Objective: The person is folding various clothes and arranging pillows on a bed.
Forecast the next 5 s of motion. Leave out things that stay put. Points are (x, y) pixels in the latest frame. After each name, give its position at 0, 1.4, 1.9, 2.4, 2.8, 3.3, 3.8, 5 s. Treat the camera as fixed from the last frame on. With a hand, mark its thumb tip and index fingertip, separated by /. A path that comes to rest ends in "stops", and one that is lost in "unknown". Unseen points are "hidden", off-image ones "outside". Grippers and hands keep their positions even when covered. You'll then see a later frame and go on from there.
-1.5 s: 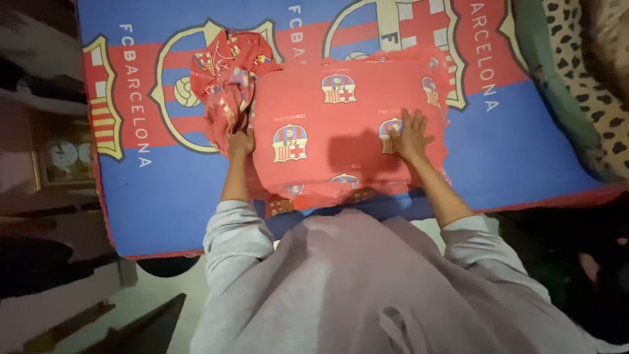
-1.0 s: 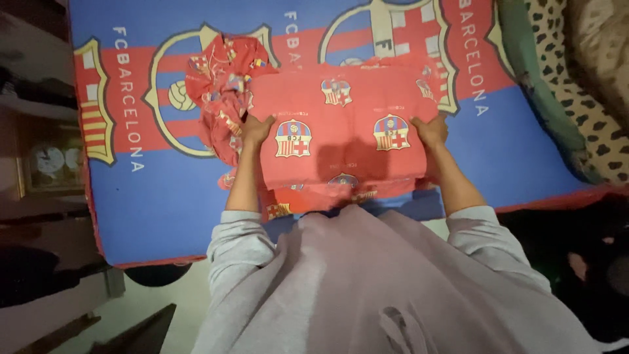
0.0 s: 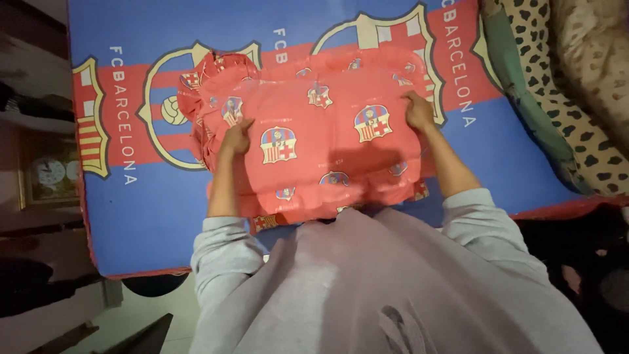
red ruffled Barcelona pillowcase: (324, 138) (326, 80) (336, 109) (357, 105) (372, 103) (374, 102) (375, 97) (375, 102)
pillow with black and Mickey-patterned sides: hidden hidden hidden (282, 127) (317, 125) (314, 110) (322, 115) (326, 122)
left hand: (245, 132)/(254, 115) (248, 77)/(243, 64) (235, 88)/(252, 92) (278, 96)/(278, 84) (312, 97)/(314, 82) (291, 100)/(281, 78) (286, 79)/(278, 78) (280, 51)/(282, 50)
right hand: (410, 100)/(403, 93) (459, 40)/(466, 25) (399, 83)/(405, 85) (308, 119)/(319, 92) (323, 99)/(320, 69) (340, 107)/(336, 88) (331, 111)/(336, 106) (355, 142)/(359, 135)

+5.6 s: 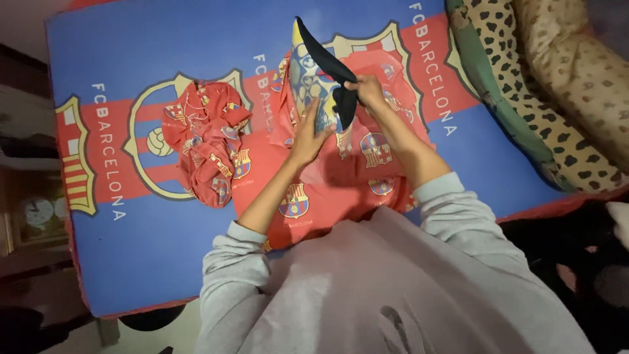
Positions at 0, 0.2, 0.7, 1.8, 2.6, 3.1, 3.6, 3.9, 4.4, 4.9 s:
red ruffled Barcelona pillowcase: (366, 130) (366, 126) (368, 128) (342, 131) (337, 138) (343, 145) (340, 150) (343, 156) (348, 165) (351, 148)
pillow with black and Mickey-patterned sides: (319, 87) (324, 81) (324, 98) (260, 157) (253, 156) (234, 166) (234, 173) (243, 186) (242, 192) (237, 163)
left hand: (336, 126)/(317, 94) (337, 133)/(315, 99) (339, 171)/(310, 133) (259, 159)/(236, 150) (249, 146)/(239, 144) (215, 168)/(209, 162) (225, 170)/(178, 154) (234, 149)/(190, 148) (212, 161)/(195, 161) (186, 145)/(178, 148)
right hand: (345, 82)/(343, 82) (349, 75)/(348, 77) (344, 71)/(345, 73) (370, 137)/(375, 119) (411, 115)/(413, 122) (443, 119)/(441, 130) (390, 118)/(403, 111) (361, 117)/(376, 105) (369, 121)/(370, 122) (408, 89)/(409, 91)

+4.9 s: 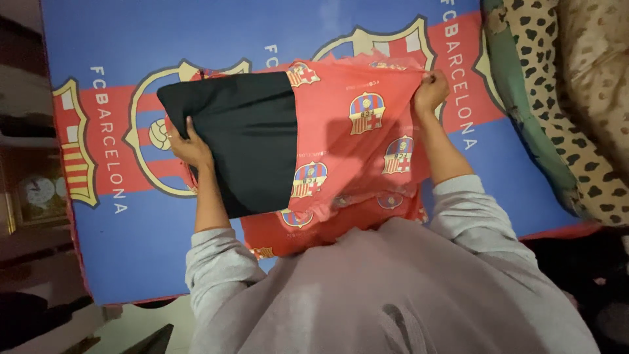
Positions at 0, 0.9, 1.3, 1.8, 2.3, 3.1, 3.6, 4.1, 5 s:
red ruffled Barcelona pillowcase: (359, 133) (355, 129) (350, 124) (380, 120) (378, 132) (386, 139) (393, 128) (394, 136) (392, 134)
pillow with black and Mickey-patterned sides: (241, 140) (246, 138) (244, 132) (255, 129) (260, 142) (258, 159) (272, 148) (264, 161) (268, 169)
left hand: (189, 117)/(180, 119) (228, 159)/(213, 168) (219, 148)/(209, 147) (190, 137)/(193, 142) (244, 128)/(216, 114) (285, 130)/(283, 128) (255, 118)/(257, 120) (305, 114)/(292, 100) (308, 96)/(306, 92)
right hand: (425, 75)/(427, 77) (372, 136)/(386, 119) (398, 130)/(403, 135) (461, 105)/(462, 114) (383, 113)/(391, 100) (366, 119)/(361, 115) (397, 100)/(397, 100) (355, 101)/(359, 83) (333, 86)/(334, 88)

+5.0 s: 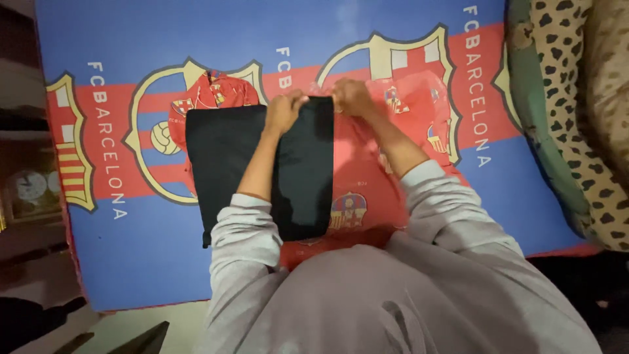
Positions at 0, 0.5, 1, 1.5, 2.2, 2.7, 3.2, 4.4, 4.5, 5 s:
red ruffled Barcelona pillowcase: (393, 138) (397, 146) (390, 127) (381, 104) (386, 111) (404, 103) (408, 122) (430, 140) (427, 141) (406, 203)
pillow with black and Mickey-patterned sides: (267, 172) (276, 167) (265, 148) (263, 119) (264, 116) (279, 113) (278, 136) (280, 168) (278, 164) (282, 154)
left hand: (308, 99)/(307, 95) (293, 100)/(289, 102) (325, 145)/(318, 126) (317, 178)/(325, 138) (304, 143)/(315, 121) (297, 156)/(310, 130) (332, 135)/(329, 114) (312, 103)/(315, 99) (304, 100)/(306, 98) (282, 134)/(274, 121)
right hand: (334, 89)/(335, 91) (368, 82)/(370, 88) (334, 150)/(336, 126) (333, 172)/(332, 143) (368, 155)/(355, 141) (396, 157)/(391, 134) (332, 138)/(332, 116) (368, 96)/(362, 99) (368, 98)/(374, 103) (343, 143)/(342, 126)

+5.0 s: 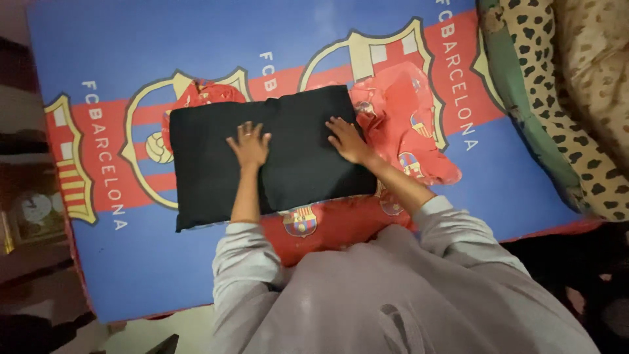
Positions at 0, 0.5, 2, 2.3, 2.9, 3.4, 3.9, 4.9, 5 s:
pillow with black and Mickey-patterned sides: (270, 155) (270, 141) (304, 103) (303, 96) (308, 88) (315, 91) (309, 81) (345, 95) (365, 99)
left hand: (268, 135)/(259, 123) (213, 157)/(188, 154) (230, 102)/(219, 95) (241, 126)/(213, 80) (242, 97)/(210, 65) (238, 98)/(243, 67) (265, 99)/(248, 80) (270, 82)/(236, 78) (289, 74)/(247, 61)
right hand: (329, 139)/(327, 122) (341, 138)/(344, 118) (387, 60)/(388, 41) (371, 76)/(387, 32) (360, 75)/(380, 28) (354, 86)/(360, 60) (356, 85)/(361, 58) (429, 89)/(464, 76) (452, 101)/(491, 93)

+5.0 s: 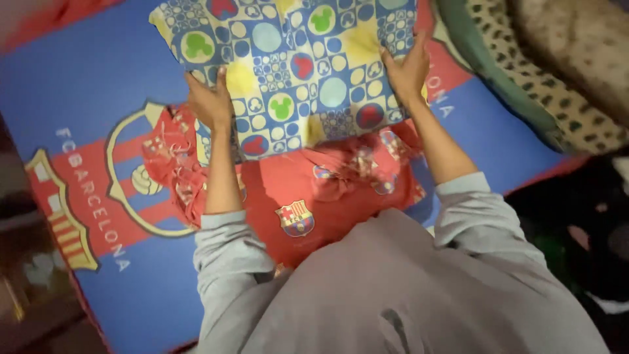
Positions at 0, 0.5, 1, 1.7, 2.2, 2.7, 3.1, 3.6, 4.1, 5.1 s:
pillow with black and Mickey-patterned sides: (300, 69) (437, 93) (574, 97) outside outside outside outside outside (487, 30) (487, 30)
left hand: (225, 67)/(182, 66) (345, 55)/(310, 42) (448, 49)/(418, 34) outside outside outside outside (461, 32)/(459, 12) (355, 128)/(343, 118) (349, 174)/(335, 151)
right hand: (382, 49)/(412, 29) (498, 107)/(538, 105) (616, 116)/outside outside outside outside outside (564, 27)/outside (468, 104)/(478, 73) (377, 137)/(365, 107)

